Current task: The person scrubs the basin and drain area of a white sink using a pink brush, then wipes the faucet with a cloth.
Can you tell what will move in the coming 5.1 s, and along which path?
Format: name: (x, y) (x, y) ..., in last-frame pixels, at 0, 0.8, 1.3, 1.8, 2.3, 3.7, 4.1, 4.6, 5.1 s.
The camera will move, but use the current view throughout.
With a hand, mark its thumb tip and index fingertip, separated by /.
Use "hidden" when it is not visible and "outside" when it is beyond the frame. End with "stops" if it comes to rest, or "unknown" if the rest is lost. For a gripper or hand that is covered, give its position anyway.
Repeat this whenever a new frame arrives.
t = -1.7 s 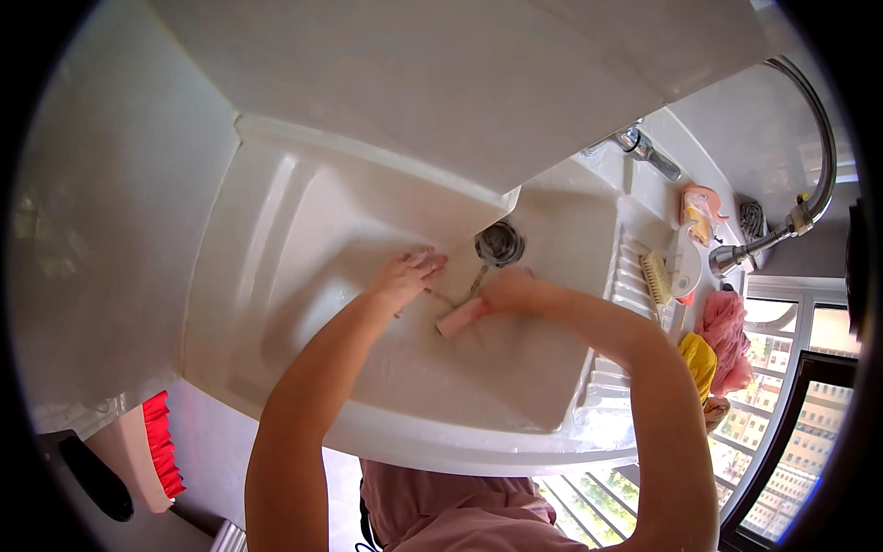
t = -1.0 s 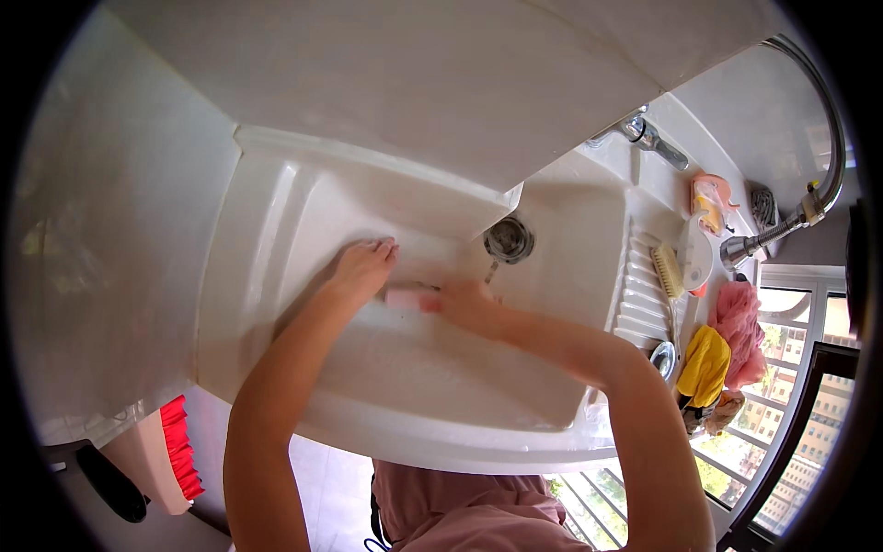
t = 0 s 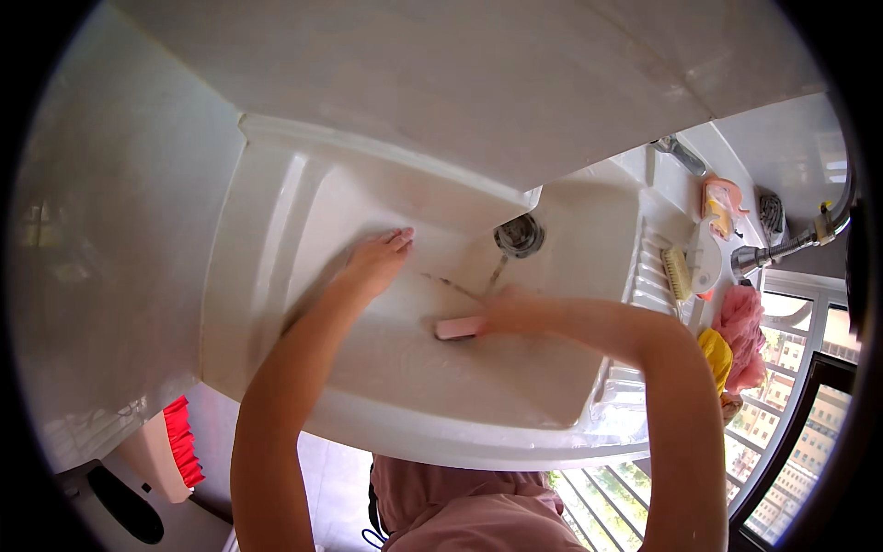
pink scrub brush: (465, 327) (522, 325) (545, 365) (498, 257) (537, 234) (502, 308) (494, 339) (495, 345) (496, 351)
left hand: (390, 258)/(405, 242) (398, 257)/(411, 242) (392, 254)/(408, 239) (513, 255)/(495, 245) (533, 239)/(544, 208) (504, 312)/(504, 300) (520, 340)/(488, 338) (514, 341)/(490, 355) (502, 356)/(498, 351)
right hand: (487, 328)/(495, 315) (523, 338)/(528, 322) (537, 344)/(549, 339) (515, 315)/(512, 298) (584, 286)/(593, 271) (594, 286)/(595, 290) stops

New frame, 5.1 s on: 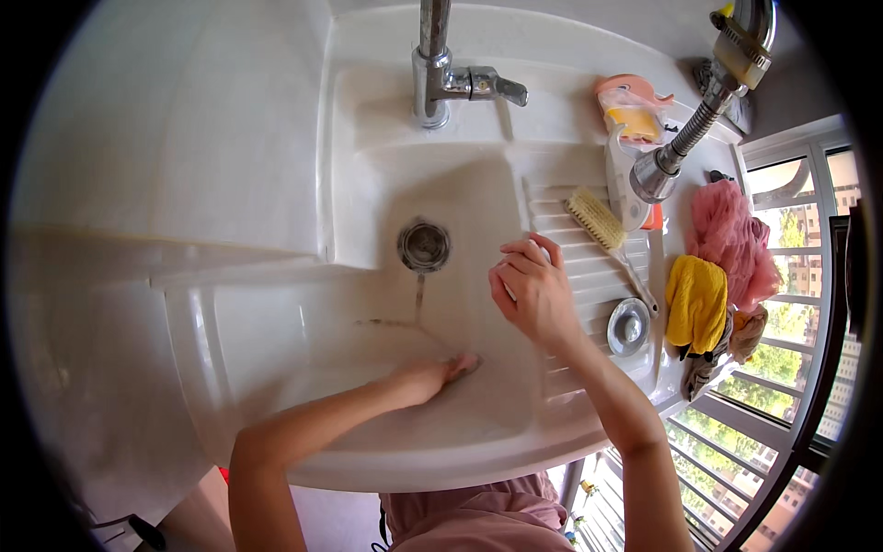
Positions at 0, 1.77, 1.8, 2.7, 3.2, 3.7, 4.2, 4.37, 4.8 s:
pink scrub brush: (457, 366) (438, 308) (439, 287) (444, 264) (409, 232) (425, 235) (400, 249) (419, 230) (422, 238)
left hand: (460, 370)/(463, 364) (444, 340)/(433, 312) (443, 334)/(429, 304) (426, 278)/(445, 250) (419, 247)/(419, 215) (400, 282)/(403, 259) (400, 318)/(401, 282) stops
right hand: (498, 272)/(505, 276) (492, 279)/(500, 281) (491, 279)/(499, 281) (496, 276)/(502, 279) (493, 283)/(499, 282) (422, 254)/(423, 267) (410, 290)/(418, 248) (414, 275)/(420, 232) (426, 273)/(432, 231)

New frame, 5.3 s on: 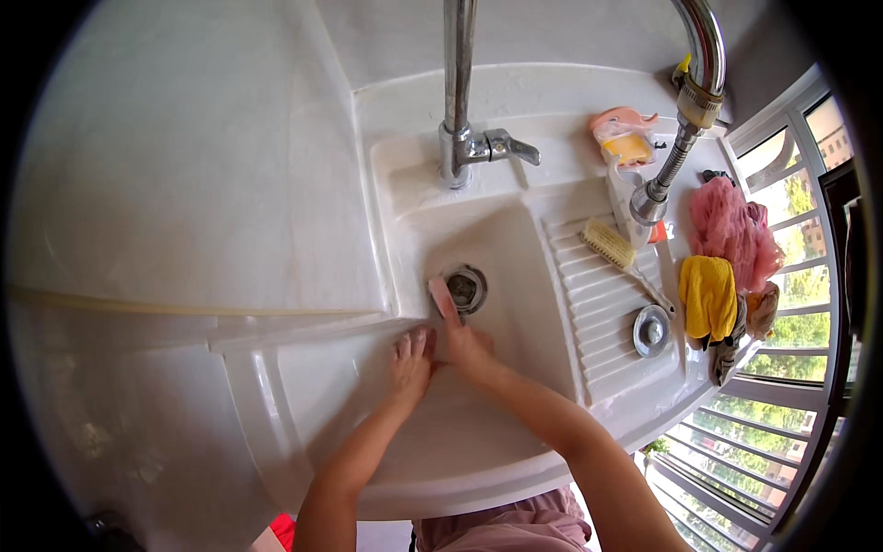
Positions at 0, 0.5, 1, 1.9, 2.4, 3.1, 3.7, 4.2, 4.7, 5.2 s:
pink scrub brush: (444, 301) (448, 317) (483, 287) (462, 331) (479, 323) (479, 270) (484, 280) (503, 247) (507, 227) (502, 247)
left hand: (438, 360)/(429, 328) (436, 347)/(437, 322) (440, 338)/(442, 313) (442, 346)/(439, 322) (454, 353)/(454, 320) (463, 349)/(464, 304) (443, 332)/(443, 304) (454, 345)/(448, 300) (448, 329)/(448, 304) (452, 328)/(451, 304)
right hand: (451, 345)/(454, 294) (453, 345)/(456, 307) (483, 318)/(493, 279) (462, 339)/(468, 321) (484, 338)/(483, 305) (474, 300)/(488, 269) (485, 301)/(491, 265) (522, 260)/(493, 231) (532, 235)/(495, 229) (521, 276)/(503, 255)

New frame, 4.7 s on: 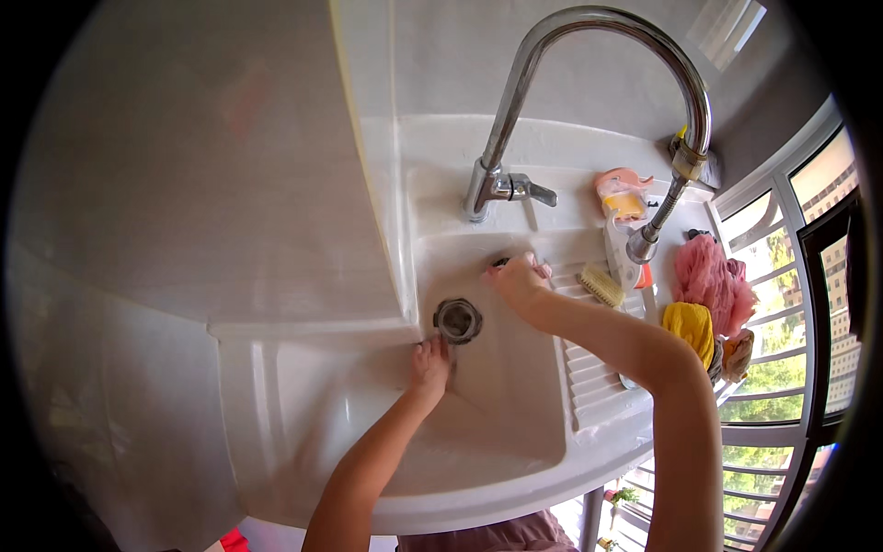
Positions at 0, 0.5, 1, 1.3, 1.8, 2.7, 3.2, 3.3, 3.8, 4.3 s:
pink scrub brush: (508, 269) (500, 288) (514, 411) (481, 393) (462, 392) (422, 358) (446, 359) (447, 356) (437, 357) (437, 356)
left hand: (439, 360)/(441, 336) (442, 359)/(445, 336) (433, 384)/(441, 354) (415, 396)/(426, 371) (408, 389)/(414, 366) (438, 360)/(421, 334) (446, 372)/(439, 344) (443, 371)/(445, 342) (429, 371)/(451, 346) (450, 377)/(443, 354)
right hand: (530, 279)/(496, 270) (514, 316)/(500, 295) (519, 400)/(504, 390) (501, 407)/(483, 388) (460, 376)/(461, 367) (460, 388)/(467, 379) (529, 364)/(533, 352) stops

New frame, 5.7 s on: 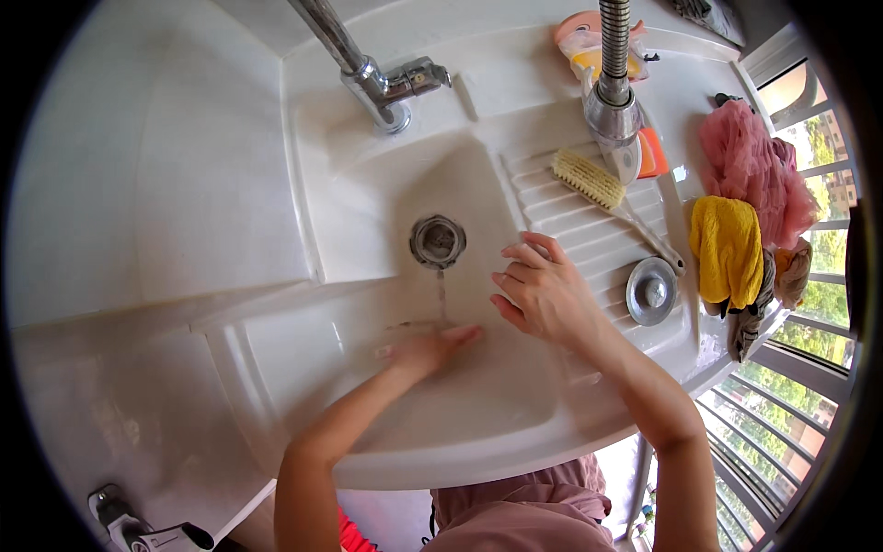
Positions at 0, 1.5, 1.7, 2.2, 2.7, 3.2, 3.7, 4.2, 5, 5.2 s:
pink scrub brush: (453, 339) (475, 250) (544, 220) (571, 196) (559, 183) (559, 200) (507, 220) (493, 175) (439, 115) (458, 262)
chrome gooseneck faucet: (614, 17) (614, 17) (614, 17) (614, 17) (614, 17) outside outside outside outside outside
left hand: (437, 337)/(435, 311) (464, 244)/(473, 259) (526, 209)/(534, 223) (451, 75)/(431, 94) (450, 74)/(444, 90) (512, 96)/(512, 57) (356, 183)/(389, 229) (397, 184)/(426, 227) (374, 228)/(405, 218) (363, 240)/(405, 204)
right hand: (500, 294)/(511, 280) (539, 219)/(532, 189) (528, 197)/(536, 153) (561, 136)/(546, 141) (533, 106)/(523, 119) (518, 108)/(513, 117) (478, 221)/(476, 195) (465, 172)/(474, 160) (419, 128)/(443, 128) (462, 285)/(470, 204)

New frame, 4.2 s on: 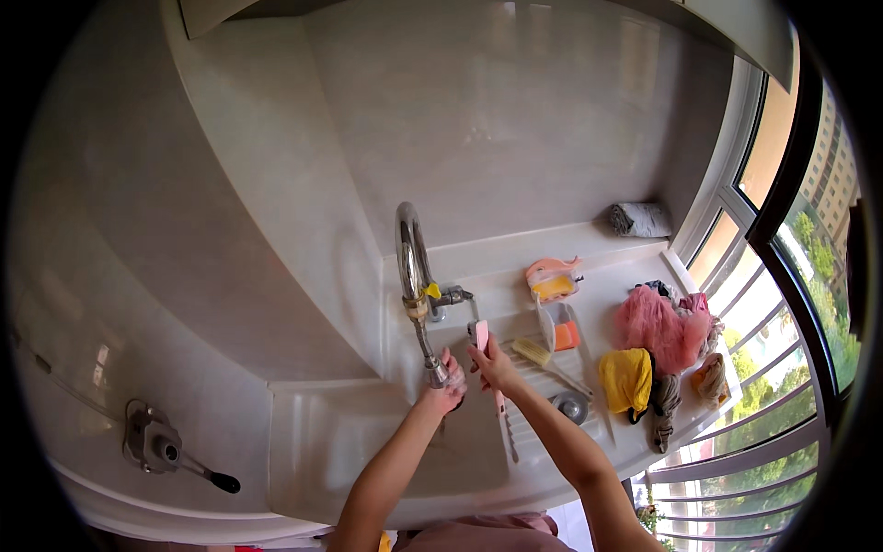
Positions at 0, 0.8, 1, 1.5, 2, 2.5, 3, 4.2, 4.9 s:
pink scrub brush: (484, 349) (462, 315) (459, 365) (426, 335) (427, 331) (429, 355) (430, 352) (408, 334) (399, 349)
left hand: (436, 344)/(446, 367) (421, 360)/(436, 361) (421, 357)/(440, 350) (421, 348)/(444, 350) (426, 350)/(444, 343) (407, 349)/(430, 349) (402, 352)/(426, 353) (377, 324)/(415, 305) (365, 326)/(394, 304)
right hand: (470, 345)/(476, 342) (452, 319)/(463, 322) (460, 375)/(467, 343) (433, 347)/(425, 317) (433, 343)/(426, 313) (432, 349)/(440, 313) (429, 361)/(441, 327) (410, 347)/(426, 309) (399, 355)/(413, 318)

